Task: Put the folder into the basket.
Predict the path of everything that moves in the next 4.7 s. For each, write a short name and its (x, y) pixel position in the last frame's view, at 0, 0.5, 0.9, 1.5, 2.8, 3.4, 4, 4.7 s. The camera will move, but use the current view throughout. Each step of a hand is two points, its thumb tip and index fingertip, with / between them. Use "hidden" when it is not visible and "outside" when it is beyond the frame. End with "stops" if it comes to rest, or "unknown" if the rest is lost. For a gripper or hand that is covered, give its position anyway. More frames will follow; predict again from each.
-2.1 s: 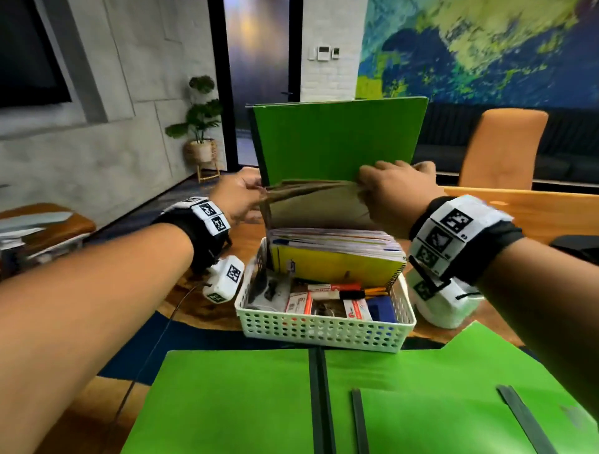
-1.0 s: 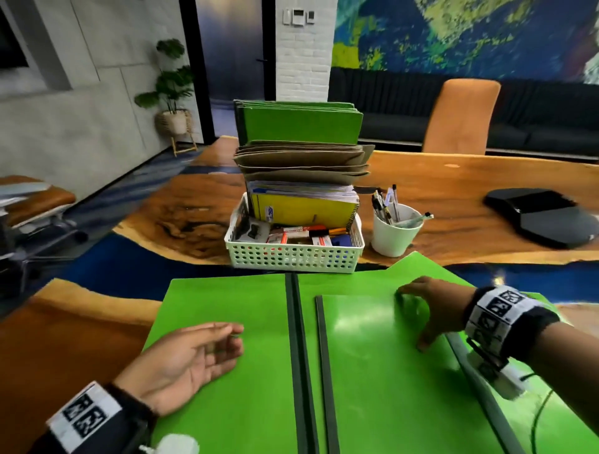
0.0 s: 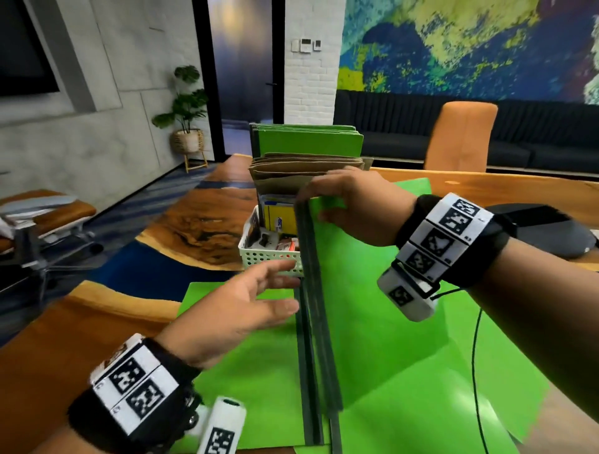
green folder with black smudge: (374, 295) (274, 117) (293, 71) (309, 135) (309, 140) (309, 140) hidden hidden
green folder with dark spine: (402, 419) (402, 419) (402, 419) (402, 419) (358, 302) (212, 10) (312, 131) (312, 146)
left hand: (295, 306)/(298, 268) (176, 97)/(178, 83) (212, 64)/(208, 52) (264, 169)/(272, 171) (287, 296)/(297, 280) (135, 43)/(127, 13) (266, 156)/(266, 148) (211, 263)/(214, 258)
right hand: (318, 218)/(293, 193) (358, 115)/(400, 57) (340, 192)/(337, 154) (347, 154)/(342, 156) (340, 292)/(329, 209) (338, 183)/(343, 128) (337, 178)/(331, 175) (379, 235)/(417, 219)

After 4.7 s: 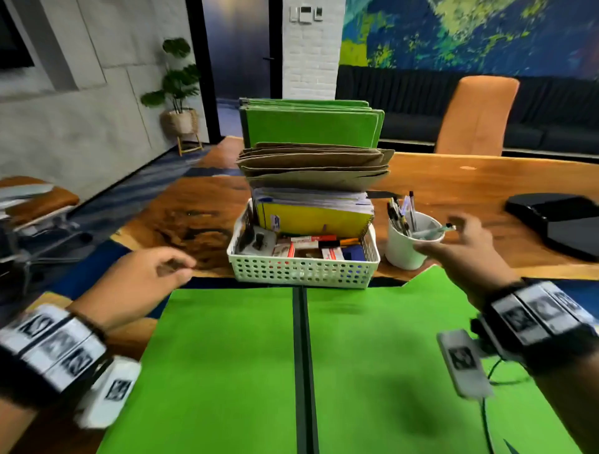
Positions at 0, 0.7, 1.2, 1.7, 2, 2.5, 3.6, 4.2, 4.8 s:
green folder with dark spine: (304, 371) (325, 439) (383, 340) (240, 237) outside (304, 86) (316, 130) stops
green folder with gray spine: (435, 281) (435, 281) (435, 281) (435, 281) (435, 281) (435, 281) (433, 407) (438, 416) (344, 364)
left hand: (192, 276)/(196, 270) (112, 425)/(134, 402) outside/(221, 410) (149, 303)/(156, 274) (113, 36)/outside (248, 141)/(259, 129) (221, 364)/(240, 348) (191, 426)/(218, 408) (150, 403)/(170, 368)
right hand: (401, 244)/(445, 221) (506, 450)/(494, 407) (482, 383)/(474, 334) (427, 273)/(390, 268) (388, 70)/(410, 13) (376, 37)/(362, 2) (446, 333)/(455, 296) (508, 394)/(547, 362) (528, 360)/(547, 346)

